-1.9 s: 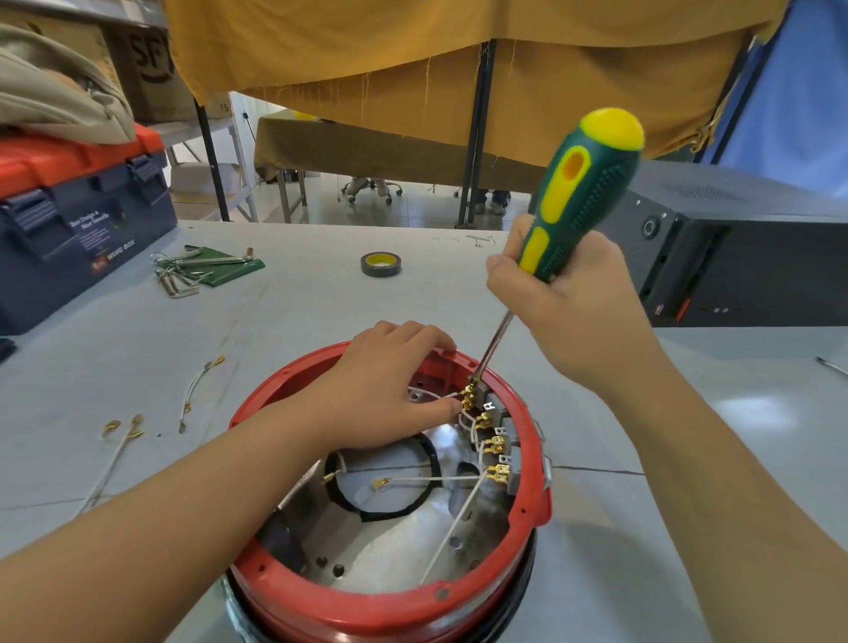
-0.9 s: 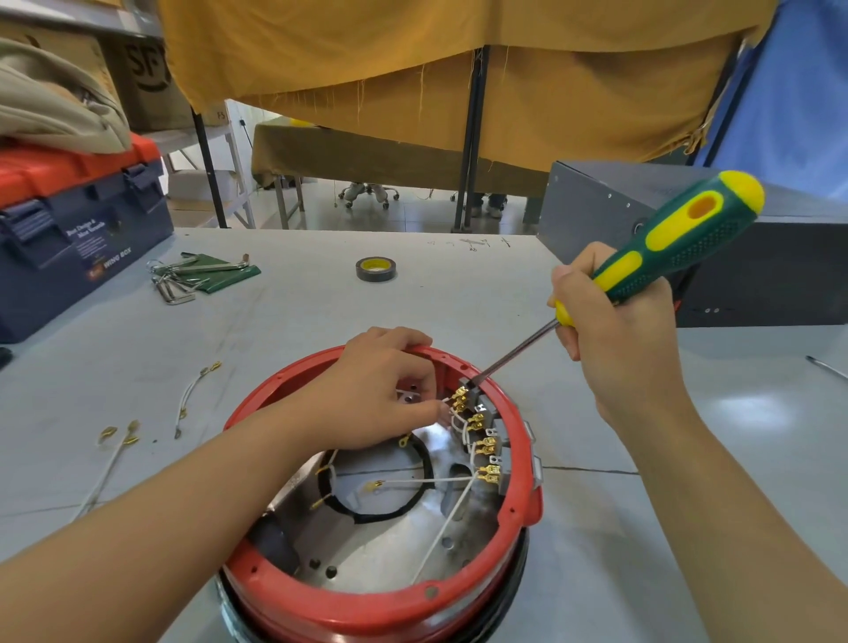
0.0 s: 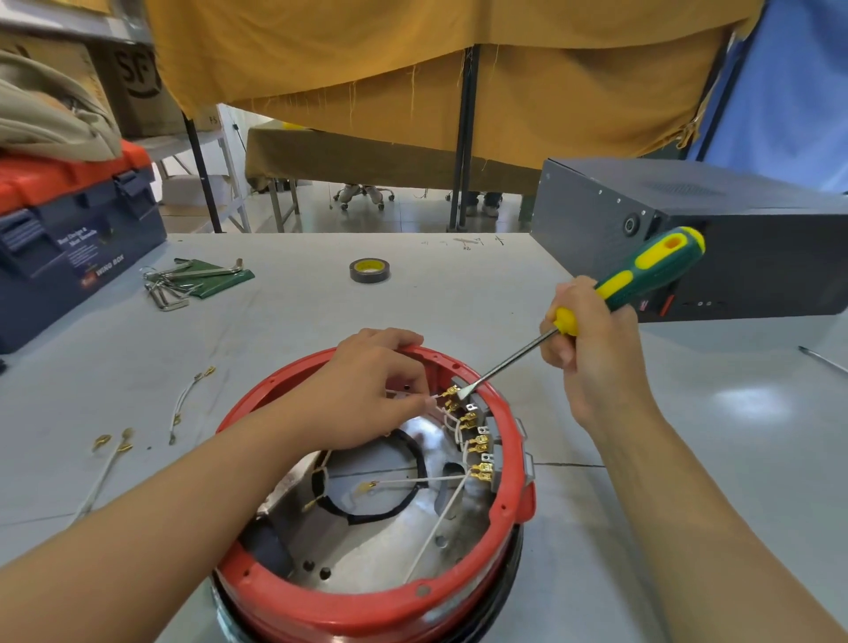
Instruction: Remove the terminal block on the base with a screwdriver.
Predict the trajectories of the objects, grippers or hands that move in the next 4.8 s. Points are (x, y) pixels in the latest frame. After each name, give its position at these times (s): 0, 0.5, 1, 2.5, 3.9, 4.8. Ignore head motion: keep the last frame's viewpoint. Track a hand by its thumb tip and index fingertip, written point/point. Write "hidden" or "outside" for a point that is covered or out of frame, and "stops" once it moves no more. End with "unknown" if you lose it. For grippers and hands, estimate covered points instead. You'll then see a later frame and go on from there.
green and yellow screwdriver: (592, 302) (598, 287) (588, 298) (616, 300) stops
right hand: (555, 289)/(573, 313) (563, 276)/(584, 304) (559, 285)/(575, 311) (576, 282)/(597, 312) (568, 286)/(587, 317) (571, 287)/(583, 320)

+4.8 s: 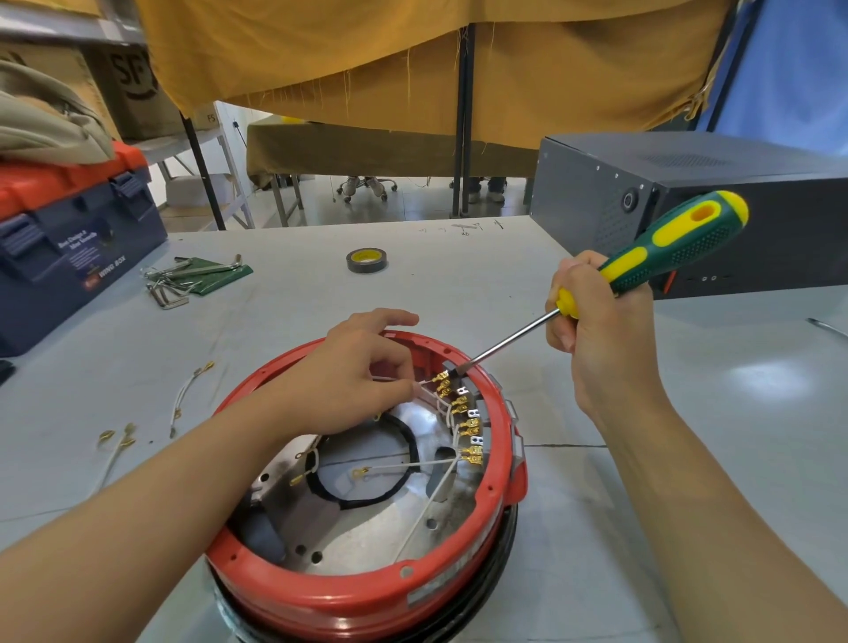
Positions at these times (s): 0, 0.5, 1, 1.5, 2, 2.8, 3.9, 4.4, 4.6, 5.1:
green and yellow screwdriver: (604, 278) (605, 278) (596, 280) (572, 299) (501, 340) (503, 342) (548, 312) (582, 284) (594, 276) (592, 293)
round red and black appliance base: (363, 483) (363, 483) (363, 483) (364, 483) (367, 483) (367, 483) (394, 472) (405, 473) (404, 476) (389, 484)
short white wire with brass terminals: (386, 379) (386, 379) (383, 378) (379, 370) (235, 355) (56, 491) (100, 460) stops
white daisy-chain wire with several brass terminals: (454, 439) (454, 439) (454, 439) (454, 439) hidden hidden (470, 410) (451, 381) (444, 385) (444, 385)
left hand: (421, 385)/(407, 404) (420, 388)/(408, 406) (422, 385)/(414, 400) (397, 363)/(392, 380) (283, 329)/(285, 327) (129, 458)/(127, 455) (397, 390)/(394, 321) (390, 367)/(341, 337) (449, 391)/(437, 312) (424, 403)/(434, 320)
right hand: (557, 265)/(569, 297) (560, 266)/(575, 298) (548, 276)/(563, 303) (525, 266)/(518, 287) (445, 321)/(446, 324) (446, 323)/(447, 326) (493, 290)/(501, 299) (524, 259)/(544, 294) (535, 256)/(550, 296) (532, 271)/(543, 309)

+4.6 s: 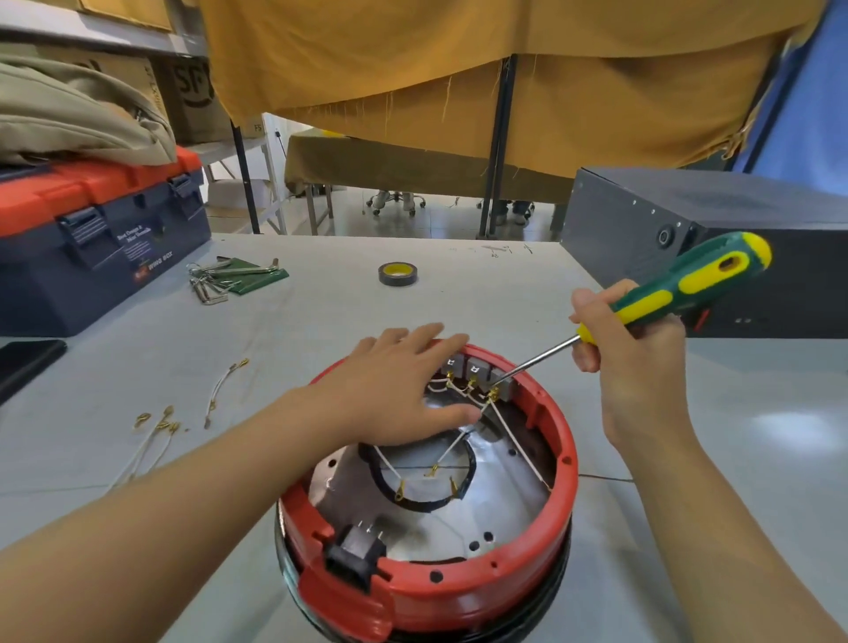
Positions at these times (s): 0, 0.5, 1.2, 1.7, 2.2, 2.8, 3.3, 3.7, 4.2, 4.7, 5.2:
green and yellow screwdriver: (633, 310) (632, 327) (603, 356) (640, 315) (641, 320) (620, 400) (647, 348) (650, 365) (666, 368) (660, 353) (654, 358)
round red and black appliance base: (425, 489) (411, 496) stops
left hand: (478, 410)/(470, 331) (452, 419)/(467, 338) stops
right hand: (576, 286)/(587, 326) (572, 300)/(581, 338) (535, 330)/(543, 357) (580, 299)/(576, 345) (577, 287)/(581, 347) (539, 364)/(551, 388) (581, 323)/(581, 368) (571, 331)/(579, 380) (591, 334)/(594, 368) (594, 326)/(597, 364) (594, 339)/(595, 375)

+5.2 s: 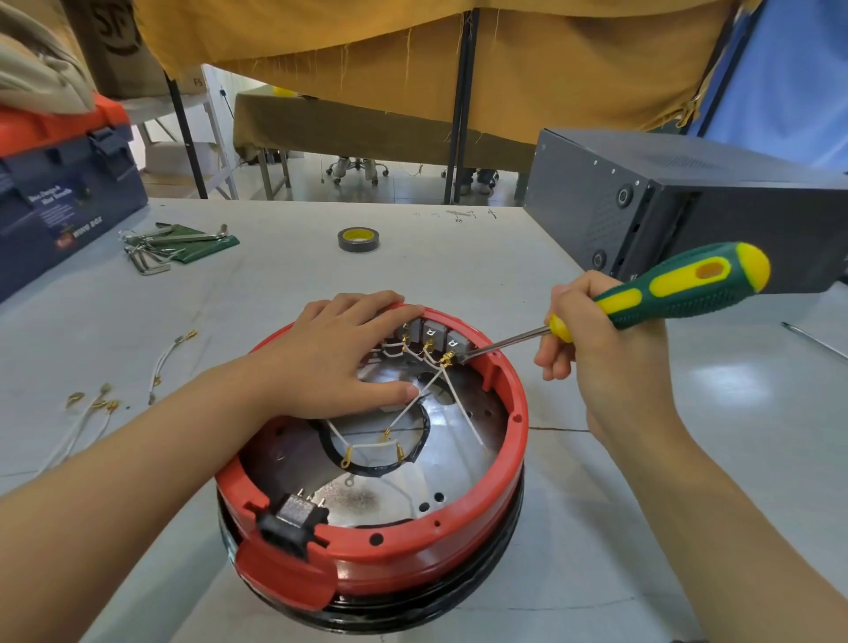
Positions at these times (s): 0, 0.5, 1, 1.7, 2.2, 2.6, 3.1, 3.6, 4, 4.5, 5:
green and yellow screwdriver: (613, 306) (629, 312) (620, 316) (589, 240) (577, 284) (579, 284) (560, 282) (566, 282) (589, 277) (574, 304) (594, 277)
right hand: (555, 291)/(557, 327) (570, 289)/(570, 324) (565, 302)/(565, 335) (527, 240)/(539, 268) (511, 270)/(522, 297) (510, 270)/(529, 297) (502, 277)/(512, 301) (511, 270)/(523, 308) (532, 262)/(542, 299) (510, 282)/(521, 311) (531, 269)/(542, 296)

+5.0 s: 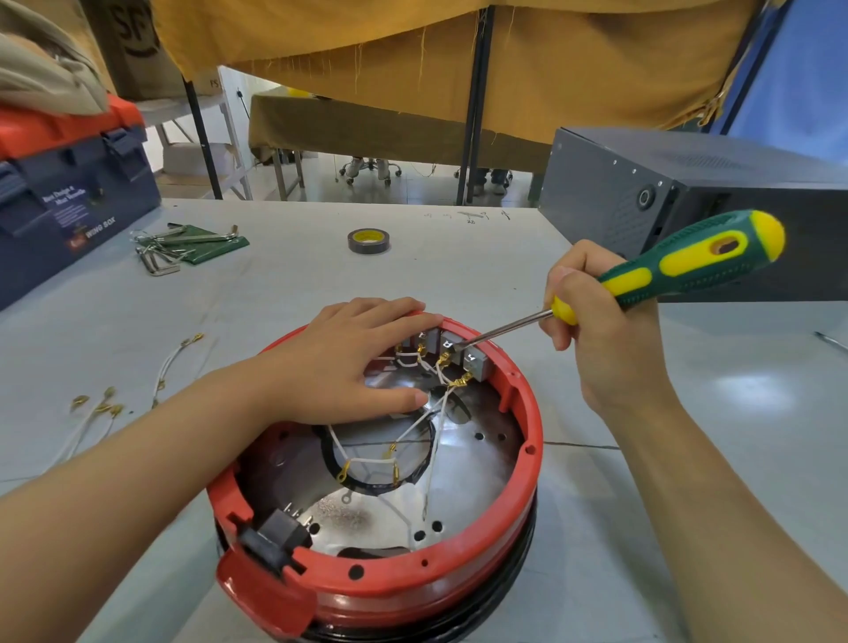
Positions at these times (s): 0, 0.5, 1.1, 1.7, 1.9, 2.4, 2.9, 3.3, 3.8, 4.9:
green and yellow screwdriver: (616, 286) (615, 285) (615, 283) (628, 286) (626, 283) (612, 287) (593, 310) (601, 299) (613, 291) (630, 284)
left hand: (429, 393)/(451, 311) (426, 394)/(451, 311) (427, 391)/(451, 311) (397, 354)/(405, 292) (420, 391)/(407, 295) (415, 394)/(437, 307) (429, 392)/(438, 310) (429, 392)/(438, 310) (429, 389)/(438, 311) (429, 379)/(426, 305)
right hand: (548, 276)/(559, 306) (555, 276)/(563, 300) (559, 277)/(564, 303) (563, 271)/(569, 298) (558, 265)/(559, 294) (548, 271)/(549, 308) (522, 293)/(535, 326) (530, 286)/(543, 319) (548, 278)/(553, 311) (561, 277)/(569, 307)

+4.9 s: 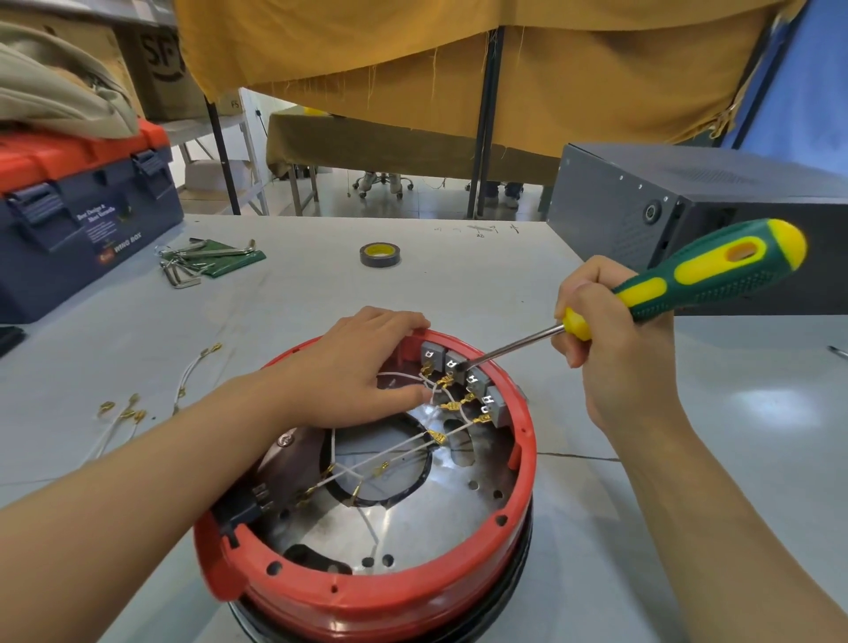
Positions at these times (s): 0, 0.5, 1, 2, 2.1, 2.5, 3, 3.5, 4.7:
green and yellow screwdriver: (629, 300) (625, 296) (603, 308) (627, 300) (629, 299) (628, 295) (624, 303) (631, 299) (624, 305)
round red and black appliance base: (372, 488) (379, 487) (400, 478) stops
white daisy-chain wire with several brass terminals: (435, 422) (435, 422) (435, 422) (435, 422) (457, 419) (454, 420) (453, 416) (453, 418) (441, 319)
left hand: (436, 390)/(434, 318) (417, 369)/(435, 319) (453, 384)/(457, 312) (446, 378)/(445, 359) (449, 376)/(448, 371) (454, 368)/(459, 371) (458, 371)/(450, 385) (459, 368)/(452, 383) (416, 271)/(423, 282)
right hand: (563, 292)/(570, 321) (556, 279)/(565, 316) (540, 286)/(551, 321) (560, 287)/(571, 318) (563, 285)/(572, 318) (564, 291)/(571, 318) (555, 290)/(567, 324) (560, 288)/(576, 320) (577, 260)/(567, 287)

